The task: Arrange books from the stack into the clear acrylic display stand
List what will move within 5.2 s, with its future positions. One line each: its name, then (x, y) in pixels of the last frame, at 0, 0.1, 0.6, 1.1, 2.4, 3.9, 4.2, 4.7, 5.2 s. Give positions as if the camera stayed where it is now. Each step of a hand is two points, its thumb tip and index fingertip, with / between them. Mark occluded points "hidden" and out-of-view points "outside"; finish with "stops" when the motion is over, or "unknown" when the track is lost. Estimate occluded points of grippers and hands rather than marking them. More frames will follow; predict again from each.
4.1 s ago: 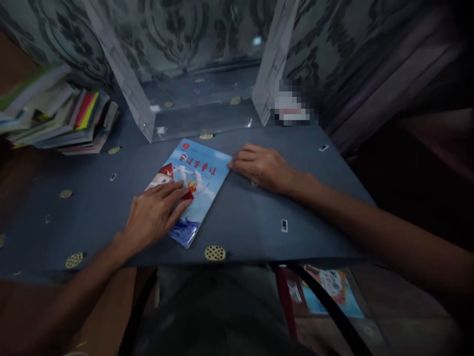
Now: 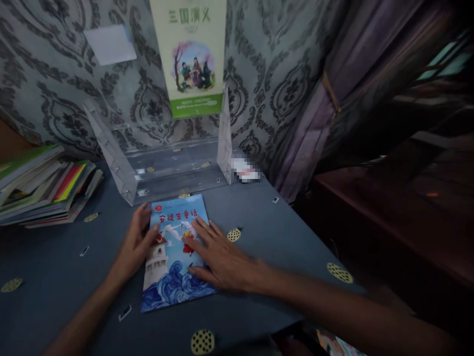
blue fairy tale book: (178, 247) (179, 249) (185, 246) (175, 212) (182, 204) (195, 69) (193, 80) (194, 99) (194, 99)
left hand: (157, 221)/(149, 203) (151, 218)/(146, 205) (157, 223)/(159, 217) (133, 195)/(140, 195) (152, 217)/(152, 223) unknown
right hand: (189, 273)/(184, 239) (189, 273)/(184, 240) (198, 234)/(205, 204) (210, 211)/(197, 203) (210, 189)/(212, 191) (234, 62)/(222, 53) (232, 68)/(221, 58) (227, 90)/(218, 83) (224, 90)/(218, 90)

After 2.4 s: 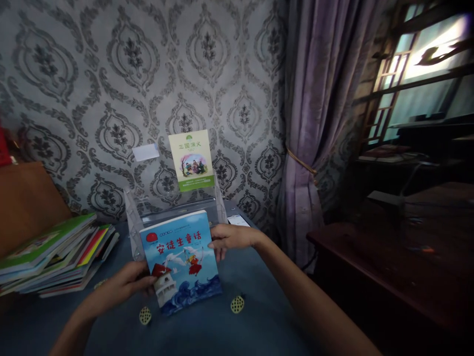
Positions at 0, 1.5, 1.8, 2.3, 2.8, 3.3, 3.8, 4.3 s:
blue fairy tale book: (183, 265) (194, 170) (193, 174) (194, 182) (194, 182) (194, 183) (189, 152) (189, 147)
right hand: (205, 250)/(208, 253) (216, 166)/(209, 162) (216, 167)/(209, 162) (215, 176)/(210, 172) (214, 176)/(210, 176) (214, 177)/(210, 177) (210, 148)/(207, 147) (208, 141)/(205, 140)

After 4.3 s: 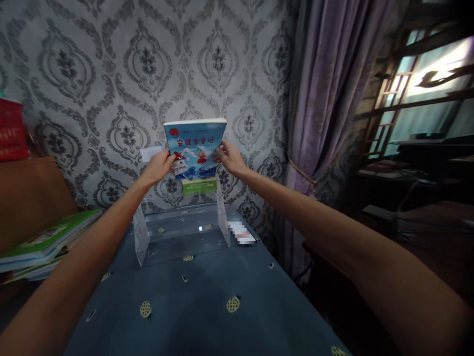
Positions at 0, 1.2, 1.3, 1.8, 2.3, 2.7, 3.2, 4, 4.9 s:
blue fairy tale book: (196, 152) (192, 152) (190, 154) (191, 153) (189, 149) (191, 145) (185, 138) (192, 150) (196, 165)
right hand: (214, 148)/(211, 147) (210, 148)/(214, 149) (209, 149)/(213, 149) (210, 145)/(211, 147) (208, 141)/(211, 144) (210, 136)/(212, 140) (207, 129)/(208, 133) (213, 144)/(213, 147) (213, 161)/(215, 162)

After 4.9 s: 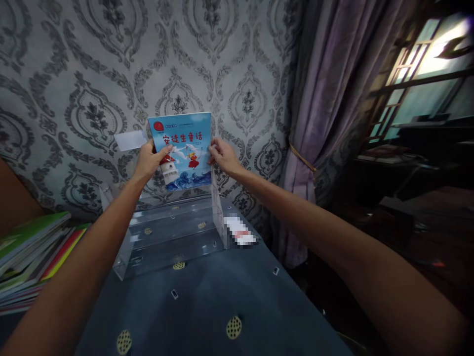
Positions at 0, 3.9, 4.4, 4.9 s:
left hand: (171, 146)/(166, 142) (162, 144)/(166, 156) (155, 143)/(162, 156) (149, 147)/(155, 157)
right hand: (206, 147)/(207, 149) (204, 136)/(203, 149) (207, 140)/(206, 148) (213, 141)/(209, 148)

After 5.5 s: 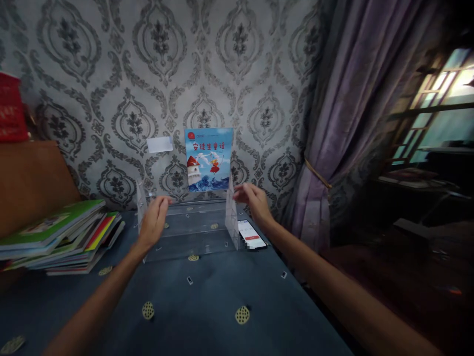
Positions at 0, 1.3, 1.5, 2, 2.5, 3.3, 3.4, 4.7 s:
bright green book with barcode: (53, 223) (54, 221) (55, 222) (56, 224) (56, 233) (73, 255) (72, 257) (118, 337)
left hand: (165, 200)/(172, 202) (28, 249)/(37, 228) (28, 247)/(43, 228) (50, 242)/(58, 233) (52, 247)/(68, 229) (82, 280)/(96, 261) (80, 283)/(95, 262) outside/(150, 330)
right hand: (241, 181)/(235, 188) (168, 286)/(173, 301) (166, 286)/(173, 302) (166, 286)/(174, 303) (167, 287)/(174, 302) (167, 288)/(173, 301) (168, 288)/(173, 302) (169, 285)/(171, 298)

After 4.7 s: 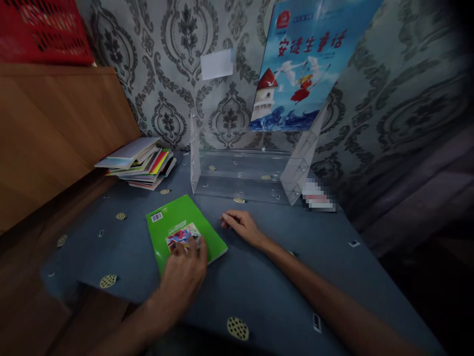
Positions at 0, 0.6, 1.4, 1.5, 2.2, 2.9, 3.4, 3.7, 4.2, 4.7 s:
bright green book with barcode: (183, 235) (194, 243) (224, 257) (225, 256) (221, 262) (209, 256) (209, 257) (209, 256) (214, 258) (207, 251)
left hand: (197, 261)/(203, 239) (171, 219)/(170, 212) (198, 226)/(199, 216) (198, 230)/(199, 220) (206, 231)/(210, 229) (195, 210)/(201, 203) (197, 211)/(201, 207) (199, 215)/(202, 213) (242, 286)/(247, 280) (229, 274)/(234, 275)
right hand: (221, 215)/(220, 225) (223, 247)/(218, 238) (242, 226)/(237, 227) (242, 226)/(237, 228) (250, 257)/(242, 251) (192, 236)/(192, 221) (221, 234)/(218, 215) (224, 232)/(222, 215) (230, 227)/(223, 217) (249, 202)/(238, 203)

